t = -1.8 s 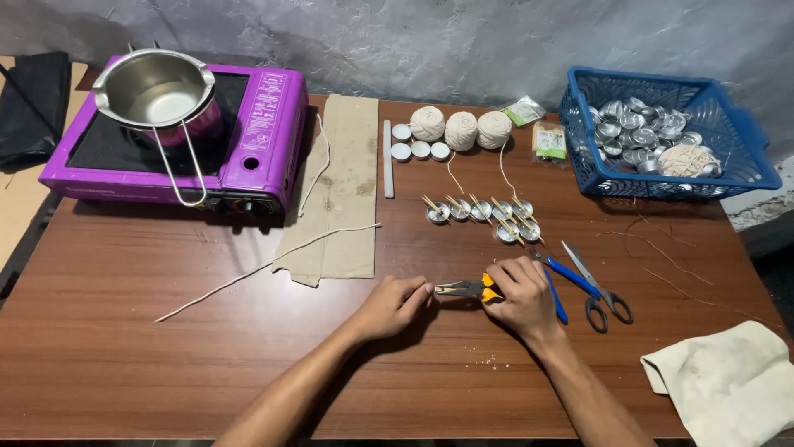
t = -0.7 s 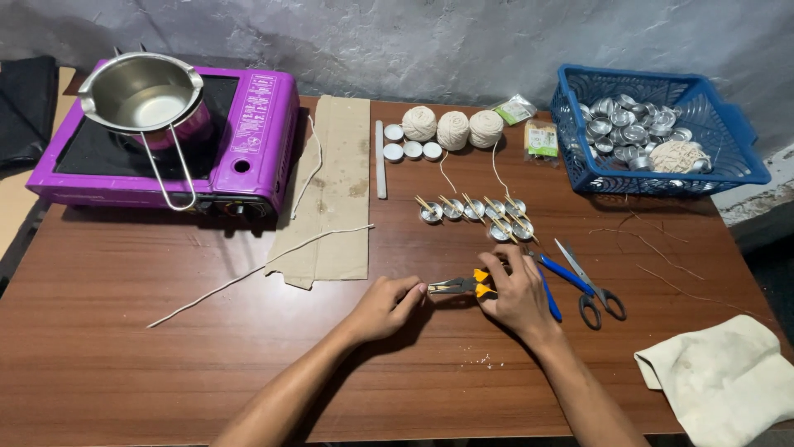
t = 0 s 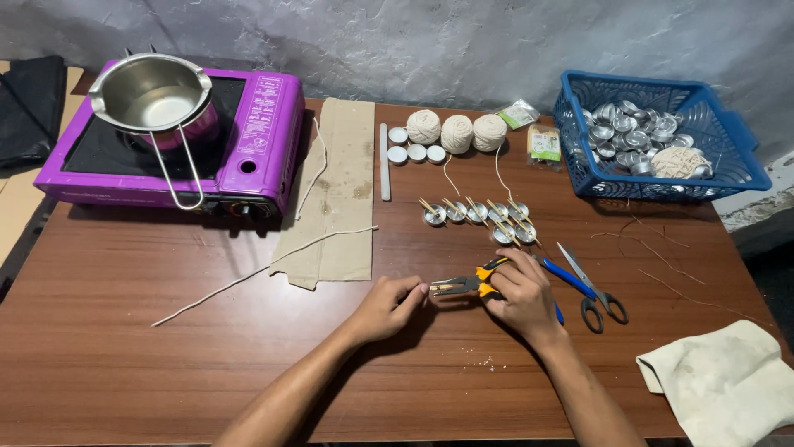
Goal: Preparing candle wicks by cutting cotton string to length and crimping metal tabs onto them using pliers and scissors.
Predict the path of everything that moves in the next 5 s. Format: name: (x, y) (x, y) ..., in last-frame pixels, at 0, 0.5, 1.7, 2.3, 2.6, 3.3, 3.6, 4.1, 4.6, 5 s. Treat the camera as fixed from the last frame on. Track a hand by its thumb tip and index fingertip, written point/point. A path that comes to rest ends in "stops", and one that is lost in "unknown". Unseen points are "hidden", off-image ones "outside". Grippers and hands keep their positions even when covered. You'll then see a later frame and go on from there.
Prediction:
yellow-handled pliers: (475, 284) (492, 282) (446, 311) (446, 312) (445, 310) (445, 313) (470, 303) (494, 287) (476, 261) (457, 257)
short wick in wooden stick holder: (438, 288) (424, 271) (422, 273) (422, 273) (421, 273) (422, 274) (420, 275) (428, 279) (439, 294) (435, 294)
left hand: (429, 284)/(419, 306) (413, 278)/(407, 295) (414, 280)/(417, 292) (416, 280)/(422, 292) (416, 281)/(421, 292) (417, 281)/(421, 292) (414, 279)/(405, 300) (419, 282)/(411, 303) (428, 295)/(420, 310) (428, 294)/(419, 310)
right hand: (489, 283)/(496, 287) (488, 300)/(479, 297) (448, 330)/(435, 331) (450, 329)/(437, 336) (449, 330)/(443, 353) (445, 331)/(440, 344) (476, 319)/(459, 338) (487, 314)/(496, 314) (454, 295)/(484, 298) (441, 294)/(470, 290)

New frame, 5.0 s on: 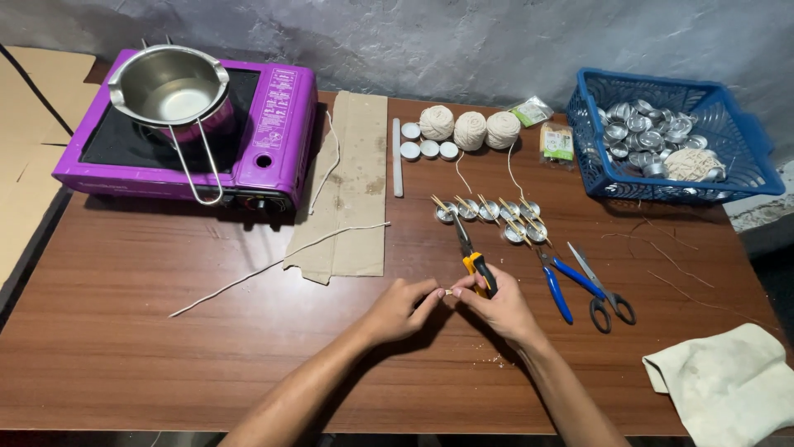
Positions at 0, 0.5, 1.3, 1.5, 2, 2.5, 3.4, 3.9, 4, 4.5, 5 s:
yellow-handled pliers: (470, 256) (465, 258) (448, 281) (447, 285) (443, 289) (444, 289) (459, 305) stops
short wick in wooden stick holder: (448, 292) (447, 291) (412, 247) (413, 249) (417, 253) (422, 257) (440, 272) (444, 277) stops
left hand: (441, 292)/(432, 308) (439, 290)/(431, 306) (400, 250)/(401, 277) (400, 253)/(402, 278) (407, 259)/(400, 283) (415, 264)/(422, 283) (430, 275)/(434, 295) (432, 280)/(437, 300) (433, 279)/(437, 301) (434, 278)/(431, 298) (438, 280)/(431, 301)
right hand: (454, 292)/(483, 289) (450, 289)/(479, 289) (456, 295)/(436, 304) (463, 292)/(433, 313) (459, 295)/(432, 316) (461, 296)/(436, 322) (462, 336)/(451, 318) (464, 350)/(463, 337) (464, 351)/(464, 337) (457, 346)/(444, 336) (458, 345)/(446, 339)

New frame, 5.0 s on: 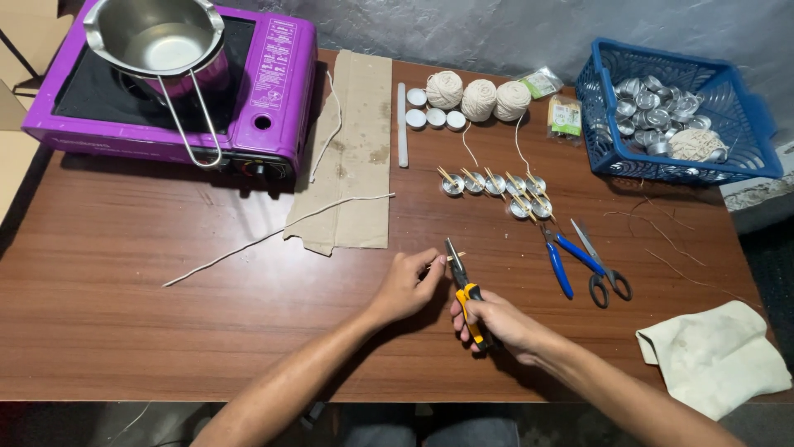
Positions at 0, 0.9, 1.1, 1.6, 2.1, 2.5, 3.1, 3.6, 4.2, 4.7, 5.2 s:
yellow-handled pliers: (464, 284) (509, 259) (497, 246) (494, 245) (537, 232) (638, 230) (628, 236) (640, 234) stops
left hand: (448, 257)/(440, 278) (444, 262)/(438, 283) (449, 270)/(442, 288) (451, 268)/(442, 288) (439, 260)/(435, 281) (436, 259)/(430, 282) stops
right hand: (466, 322)/(451, 315) (476, 284)/(482, 273) (458, 268)/(468, 260) (456, 268)/(468, 262) (509, 248)/(503, 243) (611, 244)/(631, 224) (610, 248)/(624, 231) (637, 217)/(651, 208) (681, 117)/(671, 160) (649, 125)/(675, 141) (673, 141)/(671, 136)

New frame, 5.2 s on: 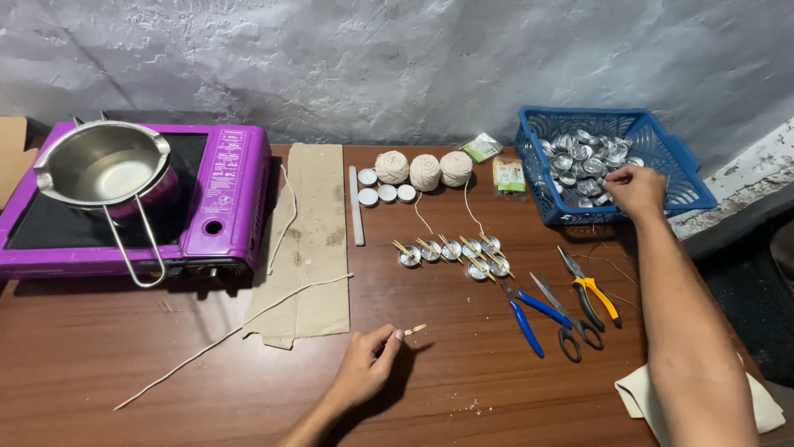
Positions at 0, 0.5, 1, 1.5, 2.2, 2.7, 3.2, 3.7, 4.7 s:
short wick in wooden stick holder: (413, 330) (411, 331) (416, 330) (417, 331) (420, 338) (450, 286) (456, 268) stops
aluminium tealight cup: (607, 181) (525, 228) (456, 278) stops
left hand: (400, 332)/(388, 357) (400, 333)/(396, 357) (403, 332)/(393, 357) (405, 333)/(399, 357) (410, 338)/(407, 358) (406, 331)/(406, 349) (410, 341)/(407, 353) (410, 341)/(406, 353) (402, 331)/(398, 354)
right hand: (609, 183)/(607, 179) (528, 245)/(528, 238) (461, 297)/(455, 287) (456, 298)/(456, 291) (428, 338)/(423, 334) (466, 296)/(462, 290) (471, 282)/(471, 279) stops

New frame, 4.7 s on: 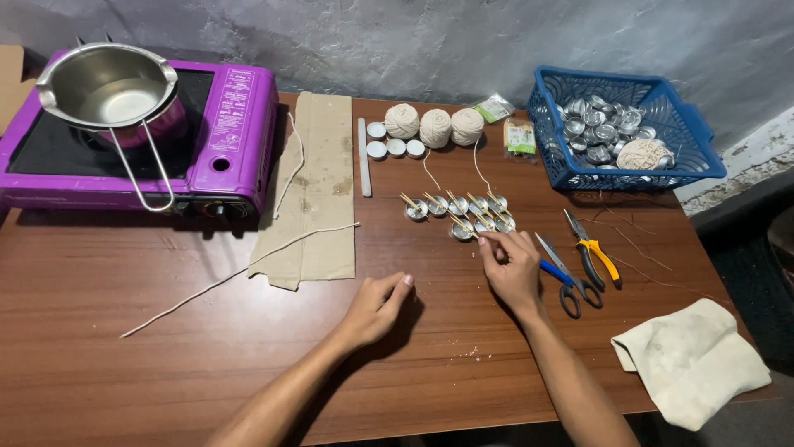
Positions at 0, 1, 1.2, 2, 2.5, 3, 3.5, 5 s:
right hand: (481, 241)/(480, 237) (480, 246)/(478, 245) (477, 248)/(475, 248) (477, 248)/(474, 248) (467, 251)/(467, 250) (468, 248)/(467, 249) (474, 244)/(472, 250) (466, 251)/(480, 271)

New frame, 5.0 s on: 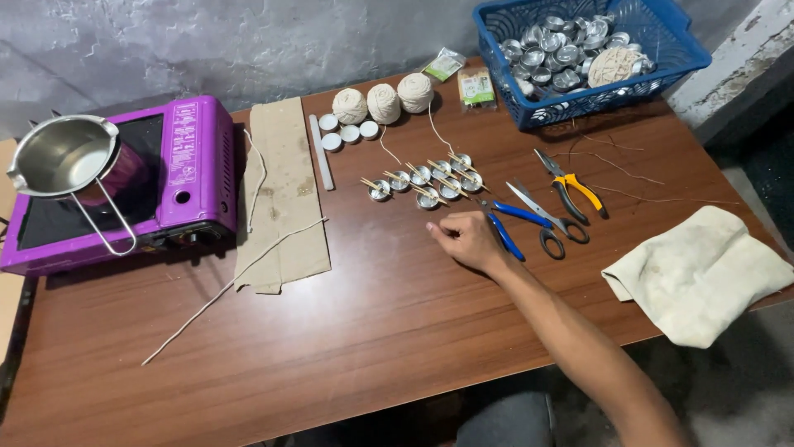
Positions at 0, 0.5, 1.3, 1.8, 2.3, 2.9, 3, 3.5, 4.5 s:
long cotton string: (227, 286) (227, 286) (227, 286) (227, 286) (219, 303) (245, 305) (245, 306) (249, 304) (273, 286)
black-handled scissors: (546, 217) (546, 217) (546, 217) (546, 217) (539, 223) (551, 229) (562, 235) (609, 251) (399, 247)
right hand: (430, 226)/(449, 242) (430, 229)/(459, 248) (424, 241)/(455, 257) (423, 240)/(446, 257) (526, 226)/(532, 222) (550, 258)/(573, 249) (559, 261)/(585, 254) (625, 282)/(644, 272) (394, 268)/(406, 284)

